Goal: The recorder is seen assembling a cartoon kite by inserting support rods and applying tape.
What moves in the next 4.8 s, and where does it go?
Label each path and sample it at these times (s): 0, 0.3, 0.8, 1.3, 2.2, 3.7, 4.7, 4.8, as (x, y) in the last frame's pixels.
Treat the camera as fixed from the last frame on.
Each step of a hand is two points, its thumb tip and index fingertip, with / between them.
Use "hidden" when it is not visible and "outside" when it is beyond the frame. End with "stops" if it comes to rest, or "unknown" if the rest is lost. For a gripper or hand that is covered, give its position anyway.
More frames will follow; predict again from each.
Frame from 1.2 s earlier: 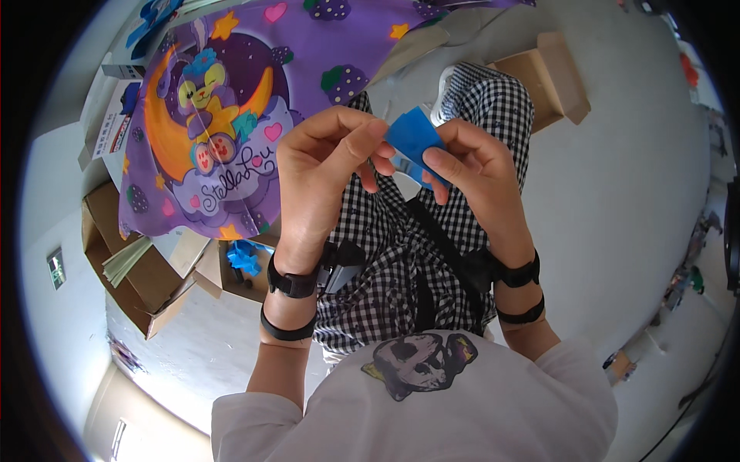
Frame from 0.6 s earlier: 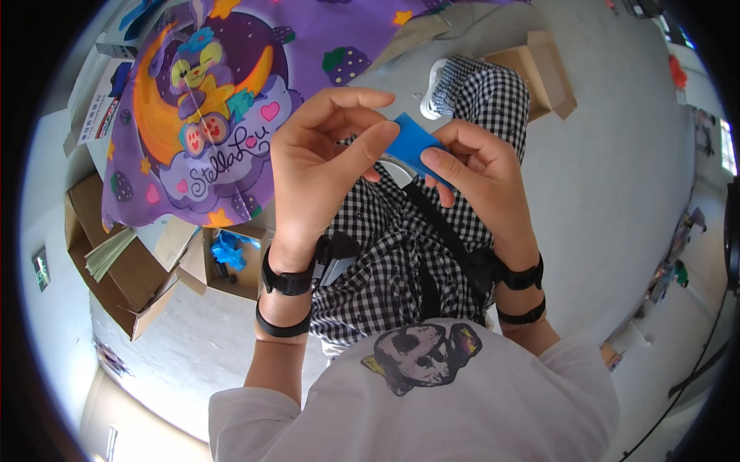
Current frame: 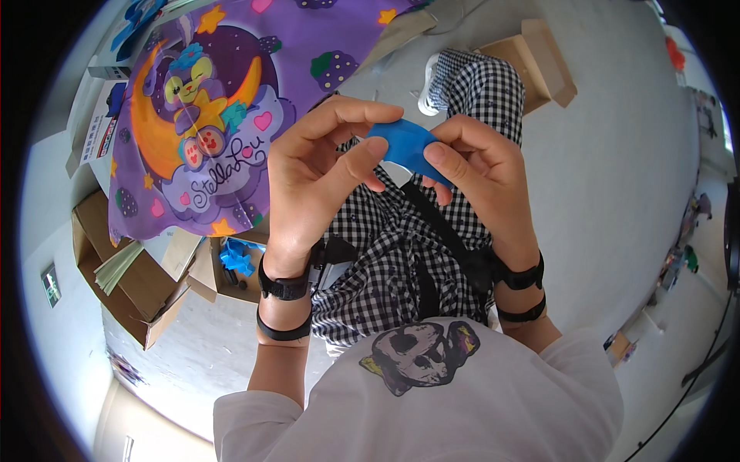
blue fabric strip: (408, 146) (416, 145) (407, 145) (418, 147) (410, 122) (422, 60) (406, 48) (406, 47)
left hand: (373, 135)/(389, 110) (395, 155)/(396, 113) (411, 165)/(400, 107) (360, 129)/(406, 110) (398, 140)/(407, 117) (377, 80)/(383, 40) (388, 77)/(400, 48) (388, 77)/(401, 47)
right hand: (428, 147)/(421, 156) (436, 145)/(429, 148) (427, 161)/(424, 153) (436, 154)/(436, 146) (433, 130)/(418, 115) (427, 59)/(427, 78) (415, 49)/(419, 66) (414, 49)/(419, 66)

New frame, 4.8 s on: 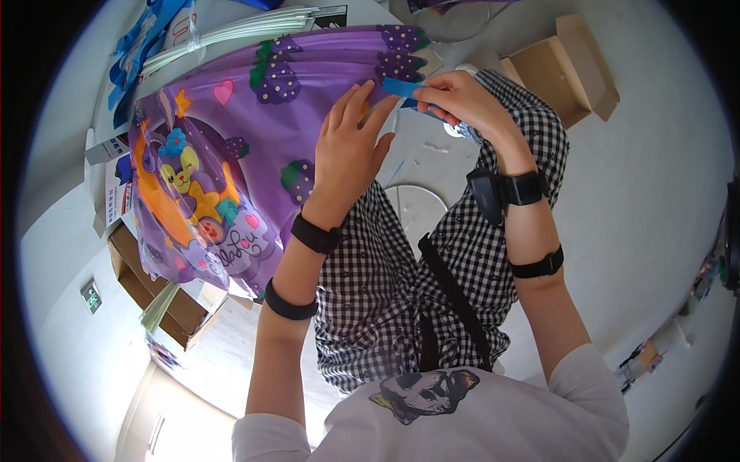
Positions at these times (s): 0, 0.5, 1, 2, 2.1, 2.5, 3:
left hand: (387, 132)/(396, 97) (388, 133)/(385, 92) (385, 129)/(383, 91) (360, 119)/(386, 86) stops
right hand: (414, 93)/(424, 111) (413, 91)/(423, 110) (406, 91)/(422, 105) (407, 91)/(421, 103) (406, 90)/(420, 102) (405, 90)/(422, 103) (390, 87)/(417, 108)

